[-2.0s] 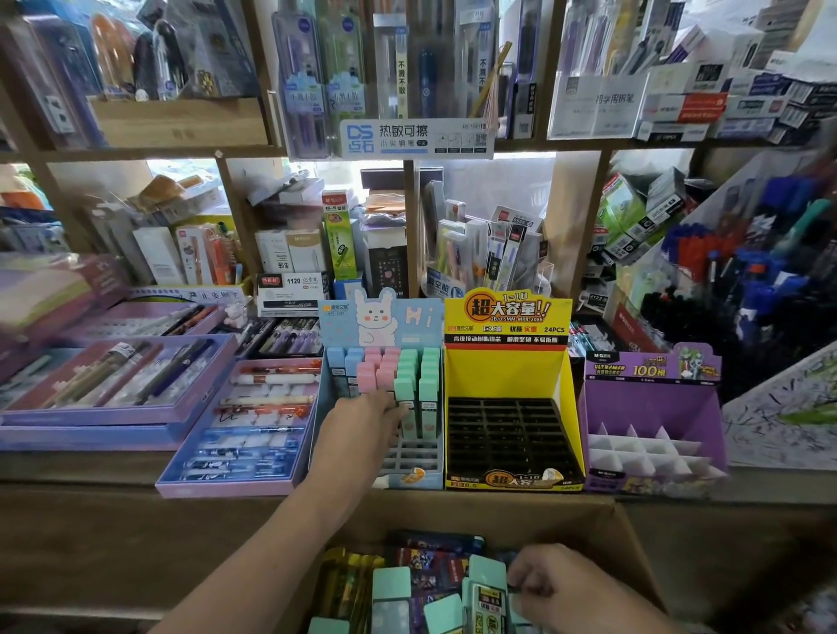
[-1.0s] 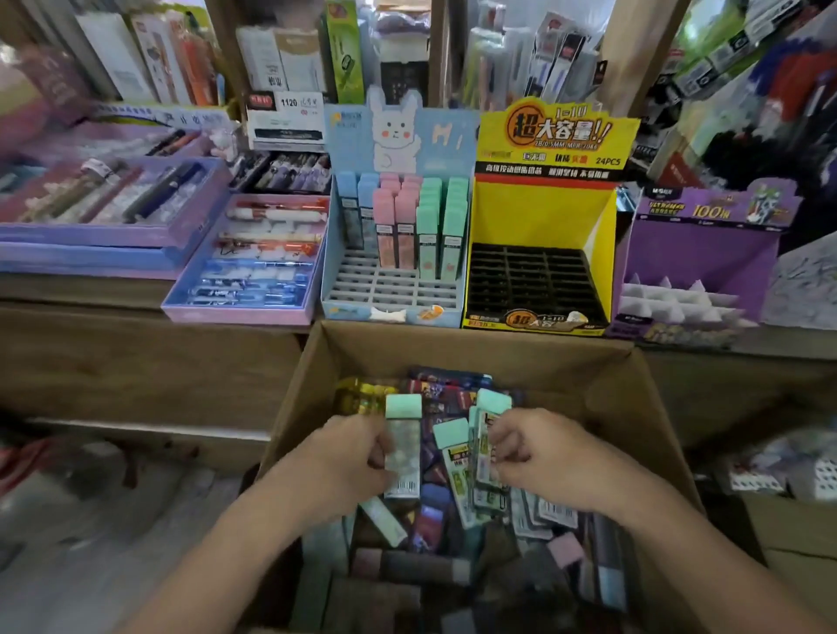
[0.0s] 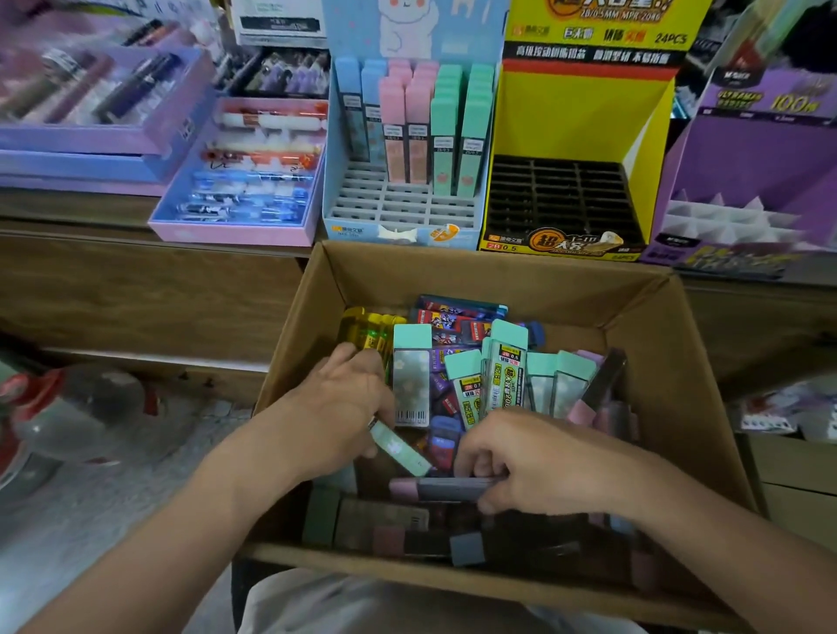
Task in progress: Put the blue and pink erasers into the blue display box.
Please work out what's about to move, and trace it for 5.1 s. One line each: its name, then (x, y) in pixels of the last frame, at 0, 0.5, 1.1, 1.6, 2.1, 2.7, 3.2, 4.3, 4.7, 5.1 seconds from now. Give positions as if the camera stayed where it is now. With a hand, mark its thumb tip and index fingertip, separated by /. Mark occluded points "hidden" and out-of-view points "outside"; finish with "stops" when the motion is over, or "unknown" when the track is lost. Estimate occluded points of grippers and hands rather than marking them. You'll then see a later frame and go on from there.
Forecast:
green-capped slim case: (400, 448) (438, 501) (434, 499) (422, 456) (427, 368) (448, 358) (440, 323) (363, 247) (362, 253) (357, 259)
pink-capped slim case: (445, 489) (496, 517) (490, 505) (485, 433) (493, 343) (482, 343) (466, 326) (490, 253) (494, 261) (464, 245)
pink-capped slim case: (413, 543) hidden hidden (448, 488) (459, 414) (477, 386) (482, 367) (353, 296) (339, 302) (330, 308)
blue-capped slim case: hidden hidden hidden (497, 462) (510, 375) hidden hidden hidden (367, 336) (353, 342)
left hand: (381, 447)/(399, 422) (413, 515)/(420, 499) (418, 514)/(422, 493) (419, 494)/(426, 469) (426, 408)/(424, 404) (443, 381)/(442, 357) (449, 347)/(427, 293) (387, 252)/(408, 268) (372, 244)/(397, 275) (363, 249)/(392, 280)
right hand: (474, 500)/(454, 475) (529, 543)/(508, 519) (500, 543)/(494, 509) (497, 443)/(491, 443) (515, 359)/(484, 337) (484, 339)/(458, 348) (475, 346)/(459, 331) (501, 299)/(476, 277) (515, 253)/(464, 262) (464, 264)/(458, 246)

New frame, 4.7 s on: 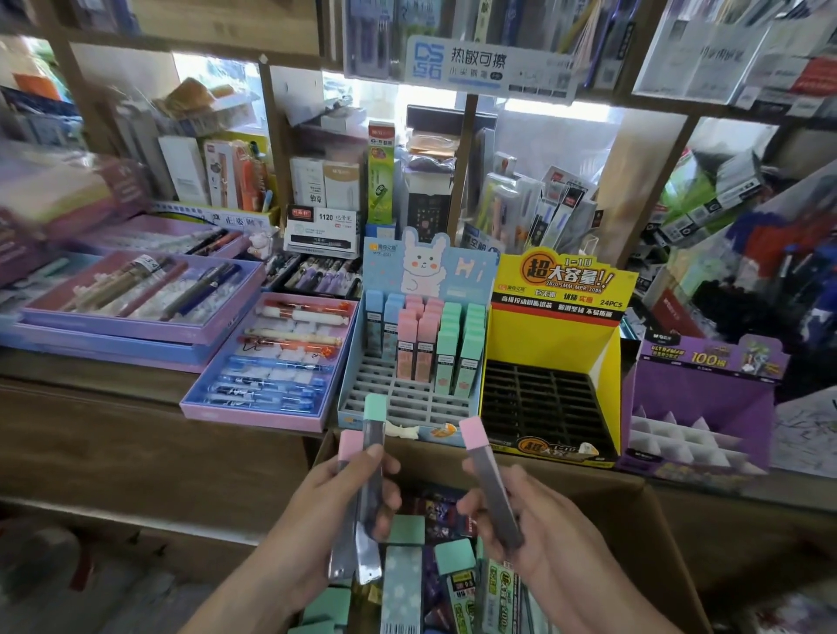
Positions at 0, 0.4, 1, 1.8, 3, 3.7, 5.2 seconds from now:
green-capped slim case: (373, 457) (369, 465) (367, 462) (363, 458) (376, 450) (420, 399) (469, 376)
pink-capped slim case: (490, 482) (465, 470) (450, 394) (418, 354) (421, 344) stops
pink-capped slim case: (345, 503) (337, 511) (336, 505) (335, 503) (343, 502) (345, 499) (361, 482)
blue-capped slim case: (368, 543) (354, 550) (354, 547) hidden hidden (333, 488) (348, 500)
left hand: (382, 448)/(400, 475) (374, 454)/(395, 480) (373, 450)/(394, 474) (368, 447)/(389, 470) (377, 445)/(403, 461) (366, 443)/(389, 459) (369, 444)/(385, 444)
right hand: (506, 467)/(462, 472) (464, 480)/(457, 457) (466, 358)/(467, 349) (426, 330)/(421, 319) (387, 378)/(387, 383) (439, 375)/(440, 358) (488, 357)/(475, 340)

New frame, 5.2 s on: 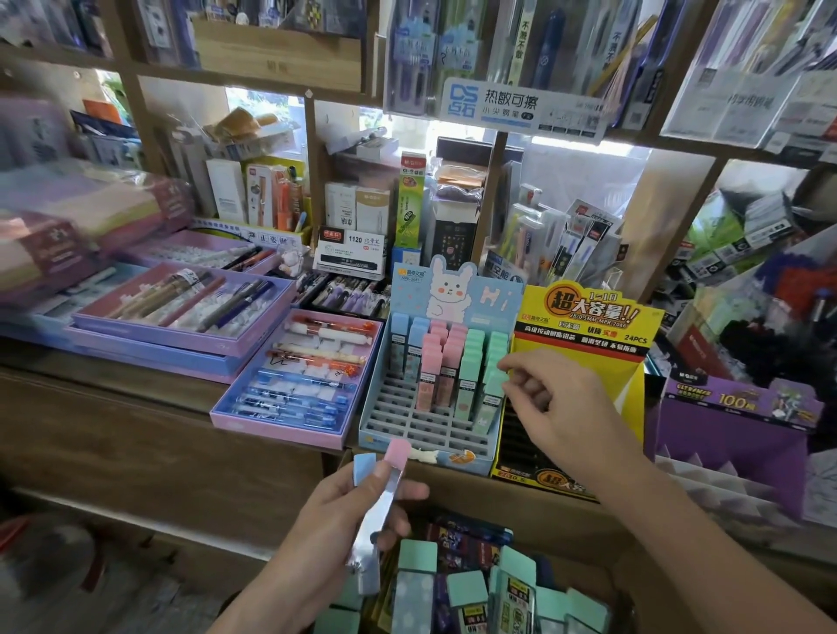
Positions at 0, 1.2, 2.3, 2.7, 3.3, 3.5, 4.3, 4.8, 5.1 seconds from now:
pink-capped slim case: (379, 503) (438, 435) (450, 380) stops
blue-capped slim case: (366, 520) (361, 515) (364, 518) (363, 518) (372, 515) (377, 506) (395, 342) (396, 347) (396, 350)
left hand: (390, 465)/(404, 466) (371, 460)/(397, 475) (373, 459)/(404, 469) (374, 459)/(406, 473) (378, 473)/(398, 471) (385, 472)/(395, 464) (386, 326)/(394, 312) (386, 333)/(391, 325) (384, 336)/(389, 328)
right hand: (510, 386)/(498, 368) (471, 405)/(470, 391) (455, 362)/(450, 352) (454, 368)/(448, 351) (506, 565)/(494, 545) (501, 593)/(492, 556) (503, 590)/(491, 552) (508, 590)/(495, 558) (507, 584)/(492, 547)

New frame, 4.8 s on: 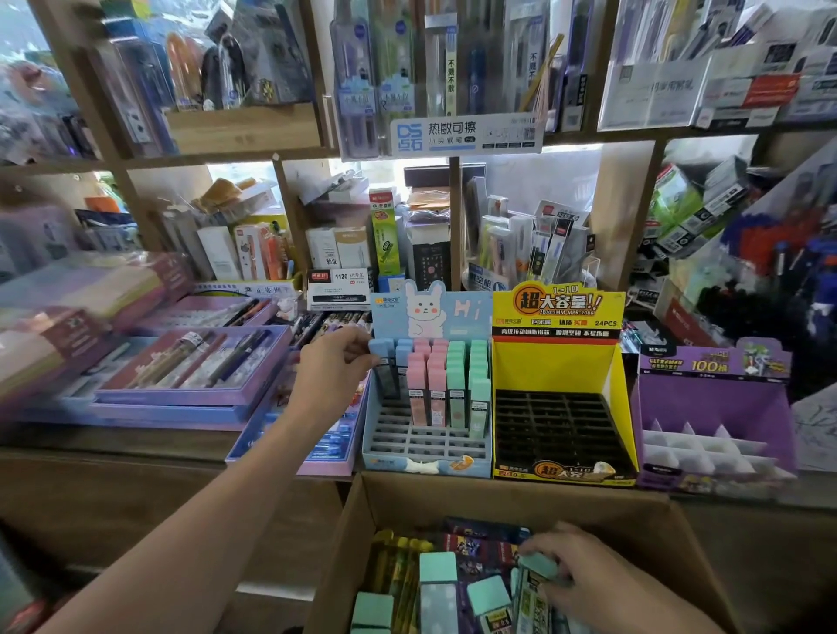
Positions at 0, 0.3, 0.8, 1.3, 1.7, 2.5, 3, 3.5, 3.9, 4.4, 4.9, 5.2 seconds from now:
pink-capped case with label: hidden hidden hidden hidden hidden (632, 633) (639, 628) (630, 628) outside outside outside outside
left hand: (372, 359)/(376, 350) (372, 361)/(375, 353) (377, 362)/(369, 357) (381, 454)/(384, 444) outside/(440, 614) outside outside outside outside outside outside outside
right hand: (526, 585)/(509, 556) (525, 579)/(507, 546) (532, 583)/(513, 552) (523, 579)/(501, 543) outside/(500, 614) outside outside/(606, 611) (617, 633)/(615, 604) outside/(660, 609) outside outside outside

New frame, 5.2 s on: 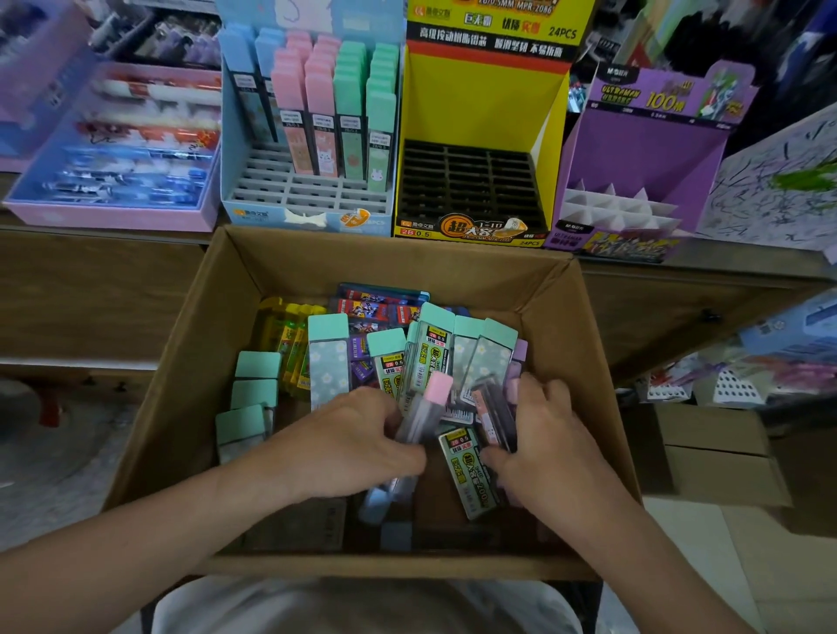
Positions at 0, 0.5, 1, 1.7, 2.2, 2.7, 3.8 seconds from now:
pink-capped case with label: (496, 425) (466, 446) (391, 394) (330, 346) (323, 385) (321, 410) (273, 284)
bunch of pink and blue slim cases: (412, 438) (371, 422) (358, 384) (305, 334) (297, 369) (294, 397) (234, 268)
blue-capped slim case: (434, 537) (434, 537) (434, 537) (434, 537) (434, 537) (423, 537) (389, 270)
left hand: (425, 454)/(397, 453) (385, 440)/(386, 416) (381, 355)/(410, 357) (347, 312)/(354, 332) (325, 359)/(341, 365) (317, 396)/(338, 386) (269, 269)/(291, 267)
right hand: (479, 439)/(506, 373) (446, 439)/(462, 400) (380, 398)/(387, 360) (499, 354)/(483, 331) (431, 454)/(421, 423) (416, 532)/(399, 497) (403, 258)/(402, 235)

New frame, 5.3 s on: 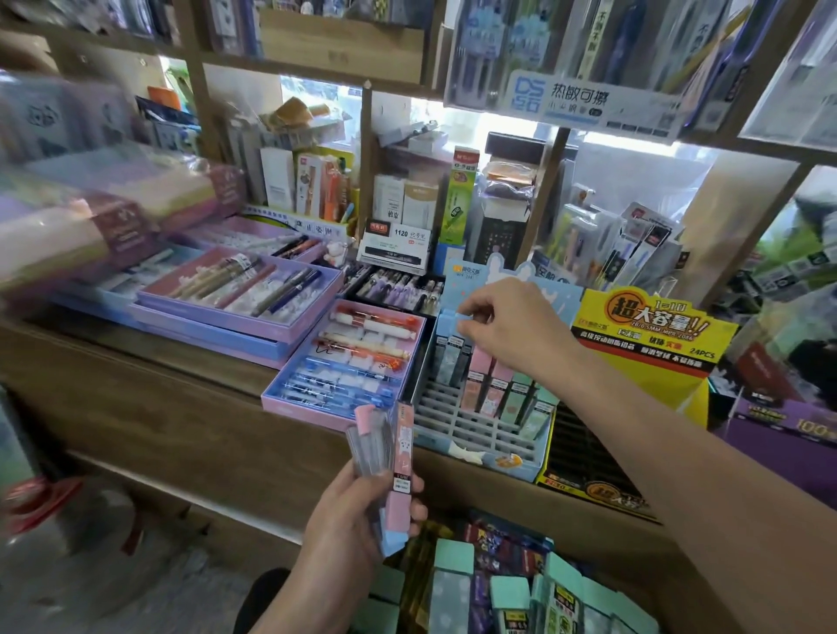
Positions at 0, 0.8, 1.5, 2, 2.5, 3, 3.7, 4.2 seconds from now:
pink-capped case with label: (402, 468) (403, 469) (404, 470) (405, 472) (408, 463) (429, 447) (459, 532) (517, 412)
bunch of pink and blue slim cases: (375, 471) (376, 474) (378, 471) (377, 473) (381, 469) (378, 475) (389, 483) (388, 481)
blue-capped slim case: (452, 349) (456, 349) (461, 350) (457, 355) hidden hidden (470, 359) (470, 359)
left hand: (396, 483)/(400, 452) (396, 485)/(401, 455) (399, 487)/(401, 451) (407, 493)/(403, 453) (400, 480)/(409, 451) (409, 483)/(413, 450) (429, 486)/(423, 477) (404, 490)/(418, 469)
right hand: (460, 318)/(459, 311) (447, 312)/(446, 316) (453, 318)/(450, 323) (447, 325)/(446, 324) (429, 354)/(421, 354) (457, 419)/(461, 401) (450, 522)/(448, 515) (522, 413)/(527, 410)

